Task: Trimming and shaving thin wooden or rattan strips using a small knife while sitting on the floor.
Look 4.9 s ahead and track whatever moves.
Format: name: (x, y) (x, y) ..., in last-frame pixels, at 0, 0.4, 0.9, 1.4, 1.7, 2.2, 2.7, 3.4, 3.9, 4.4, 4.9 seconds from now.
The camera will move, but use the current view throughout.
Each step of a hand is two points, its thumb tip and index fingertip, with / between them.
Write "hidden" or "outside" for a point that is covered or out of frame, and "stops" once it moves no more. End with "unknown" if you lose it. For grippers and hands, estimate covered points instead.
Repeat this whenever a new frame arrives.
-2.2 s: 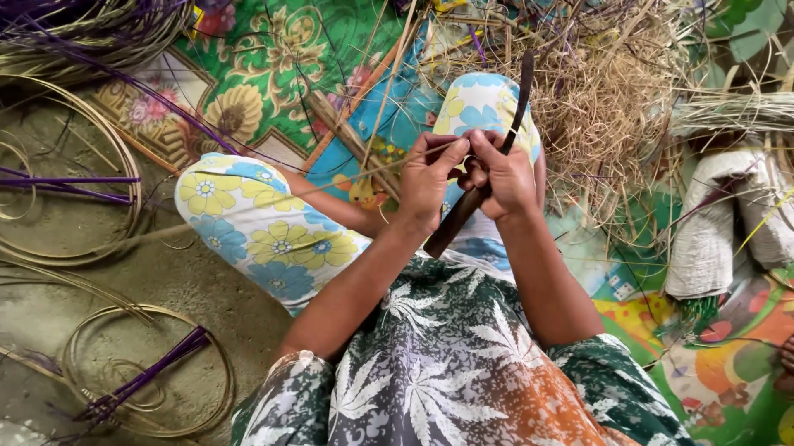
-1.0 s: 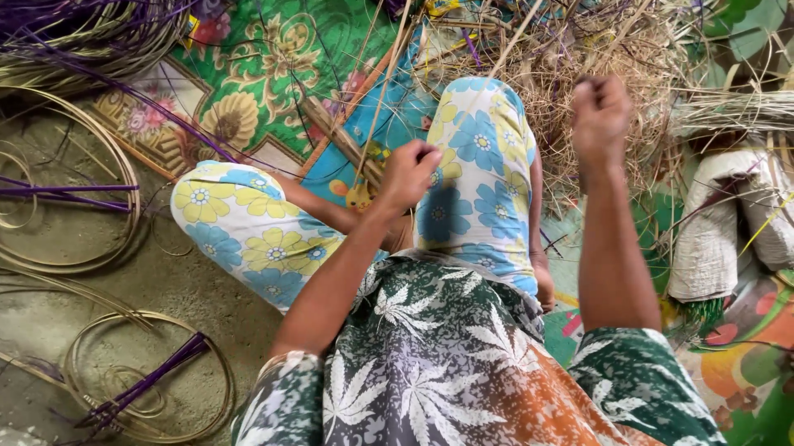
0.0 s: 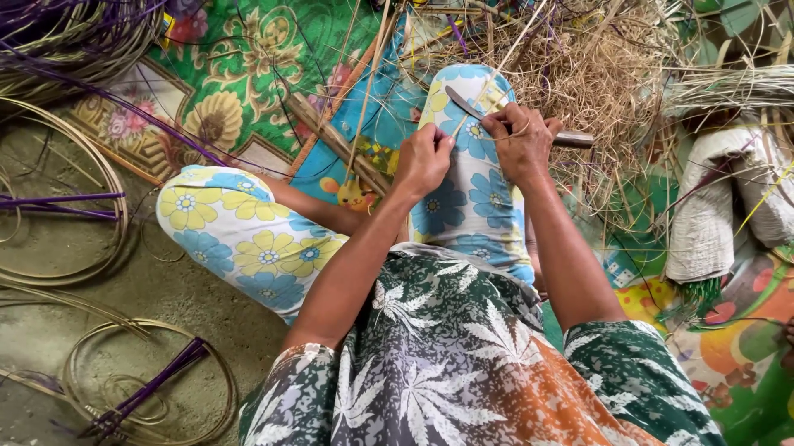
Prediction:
curved knife with wooden handle: (516, 129) (519, 126) (518, 127) (520, 124) (522, 125) (588, 108) (569, 109) (575, 132) stops
thin pale rattan strip: (515, 50) (498, 73) (471, 113) (435, 167) (406, 202) (250, 190) (339, 88) (386, 195) (440, 142) (450, 93) (451, 166)
left hand: (449, 141)/(445, 148) (431, 170)/(428, 178) (391, 224)/(392, 228) (344, 290)/(344, 293) (309, 326)/(310, 325) (219, 348)/(226, 346) (322, 210)/(319, 206) (350, 192)/(352, 203) (366, 203)/(358, 208) (365, 246)/(356, 260) (329, 322)/(322, 343)
right hand: (481, 119)/(494, 120) (484, 116)/(497, 118) (487, 114)/(501, 120) (490, 109)/(504, 115) (501, 105)/(506, 112) (567, 62)/(571, 67) (563, 65)/(577, 78) (370, 192)/(393, 183) (378, 168)/(414, 155) (447, 74)/(490, 90) (561, 38)/(601, 64)

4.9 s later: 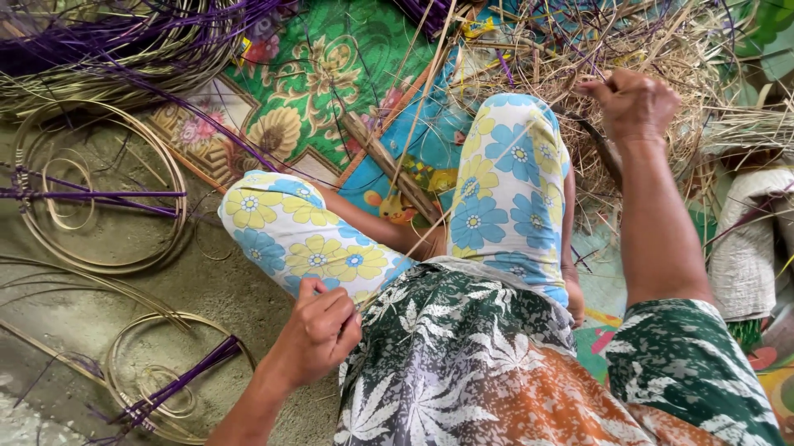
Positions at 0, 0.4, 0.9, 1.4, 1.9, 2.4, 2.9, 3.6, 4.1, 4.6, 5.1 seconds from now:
thin pale rattan strip: (478, 180) (475, 153) (544, 145) (491, 91) (425, 179) (471, 124) (466, 147) (446, 160) (414, 171) (392, 210) (415, 333)
left hand: (358, 311)/(350, 331) (366, 303)/(359, 319) (443, 271)/(437, 278) (378, 205)/(364, 180) (382, 187)/(380, 194) (399, 206)/(395, 209) (380, 271)/(378, 272) (327, 290)/(334, 286) (254, 227)/(256, 224) (261, 197)/(256, 200) (348, 238)/(344, 221)
right hand: (580, 76)/(618, 100) (648, 54)/(590, 61) outside (719, 10)/(716, 19) (409, 184)/(427, 175) (426, 139)/(461, 131) (519, 78)/(562, 91) (572, 33)/(558, 24) (548, 51)/(552, 46) (482, 129)/(490, 104) (439, 204)/(417, 176)

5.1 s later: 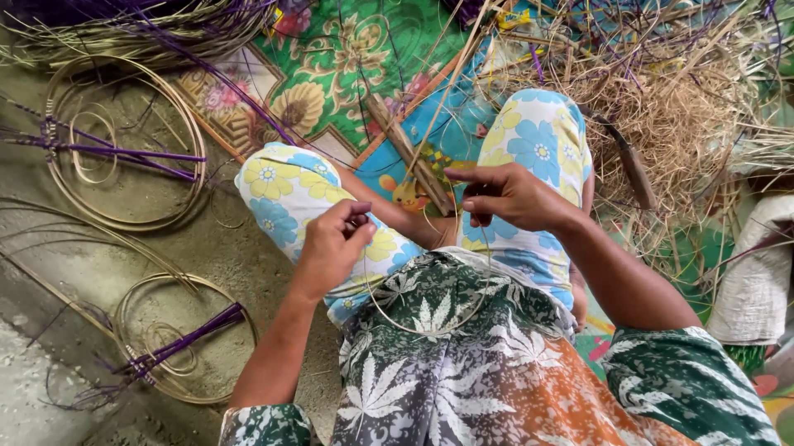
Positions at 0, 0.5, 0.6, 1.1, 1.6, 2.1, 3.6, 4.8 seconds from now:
thin pale rattan strip: (428, 332) (434, 333) (435, 332) (425, 327) (428, 331) (426, 337) (443, 184) (396, 125)
left hand: (373, 228)/(371, 211) (409, 228)/(426, 215) (407, 231)/(429, 219) (406, 244)/(411, 255) (425, 255)/(422, 256) (424, 256)/(426, 257) (393, 131)/(393, 128) (423, 178)/(421, 178)
right hand: (468, 206)/(449, 175) (460, 240)/(438, 224) (457, 243)/(430, 231) (440, 242)/(429, 241) (436, 247)/(434, 248) (431, 249)/(426, 229) (544, 119)/(515, 121) (437, 140)/(445, 120)

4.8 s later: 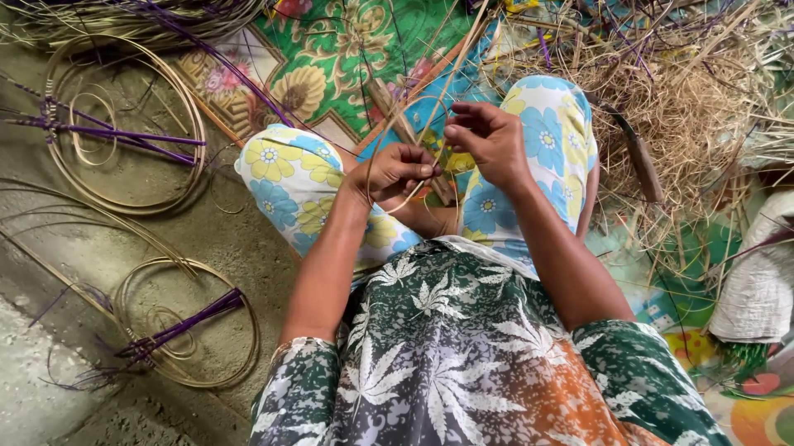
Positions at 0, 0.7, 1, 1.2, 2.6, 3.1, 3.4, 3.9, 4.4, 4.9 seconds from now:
curved knife with wooden handle: (630, 135) (630, 135) (630, 135) (630, 135) (664, 176) (578, 145) (581, 144) (585, 139) stops
thin pale rattan strip: (403, 111) (454, 202) (451, 131) (465, 131) (438, 210) (462, 196) (457, 195) (450, 206) (435, 226) (401, 247)
left hand: (431, 168)/(429, 168) (421, 139)/(420, 139) (365, 106)/(364, 104) (342, 149)/(330, 147) (505, 157)/(502, 157) (525, 149)/(523, 149) (525, 151)/(522, 151) (511, 166)/(510, 166) (494, 185)/(493, 184) (455, 209)/(455, 207)
right hand: (447, 128)/(455, 107) (509, 110)/(487, 113) (561, 109)/(565, 101) (592, 106)/(594, 100) (643, 171)/(660, 166) (560, 144)/(584, 155) (563, 144)/(589, 156) (566, 139)/(590, 152) stops

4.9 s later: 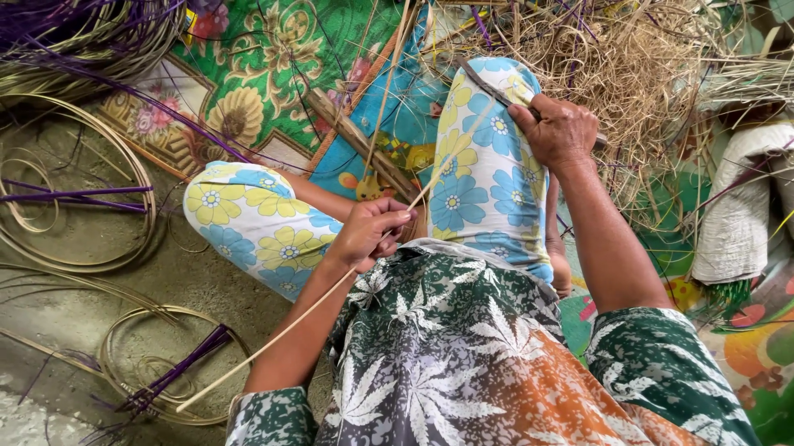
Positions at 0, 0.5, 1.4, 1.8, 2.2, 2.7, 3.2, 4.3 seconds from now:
curved knife with wooden handle: (527, 111) (518, 126) (525, 117) (577, 100) (587, 94) (529, 101) (576, 81) (533, 125)
thin pale rattan strip: (360, 263) (435, 206) (382, 252) (280, 279) (134, 90) (433, 147) (484, 130) (509, 95)
left hand: (407, 213)/(408, 210) (476, 133)/(473, 136) (434, 189)/(435, 186) (298, 155)/(292, 151) (141, 76)/(137, 78) (459, 146)/(444, 142) (450, 166)/(452, 174) (481, 128)/(485, 139)
right hand: (510, 108)/(538, 119) (504, 125)/(535, 123) (513, 113)/(542, 117) (588, 63)/(564, 93) (560, 75)/(559, 87) (500, 95)/(499, 99) (548, 74)/(555, 97) (518, 122)/(546, 134)

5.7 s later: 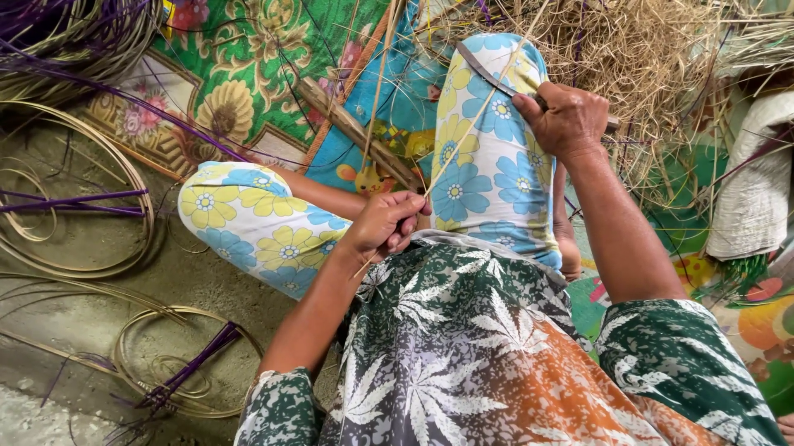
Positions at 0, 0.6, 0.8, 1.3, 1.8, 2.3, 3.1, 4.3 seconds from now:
thin pale rattan strip: (462, 140) (433, 183) (421, 201) (409, 218) (449, 147) (454, 148) (396, 217) (459, 114)
left hand: (417, 199)/(425, 212) (380, 254)/(386, 267) (368, 273)/(374, 286) (362, 298)/(371, 298) (456, 143)/(453, 155) (461, 141)/(460, 150) (400, 220)/(402, 225) (413, 181)/(411, 181)
right hand: (514, 100)/(546, 113) (514, 99)/(545, 113) (514, 98)/(544, 109) (513, 97)/(542, 107) (506, 98)/(538, 107) (509, 93)/(536, 105) (510, 95)/(537, 104) (520, 100)/(511, 86)

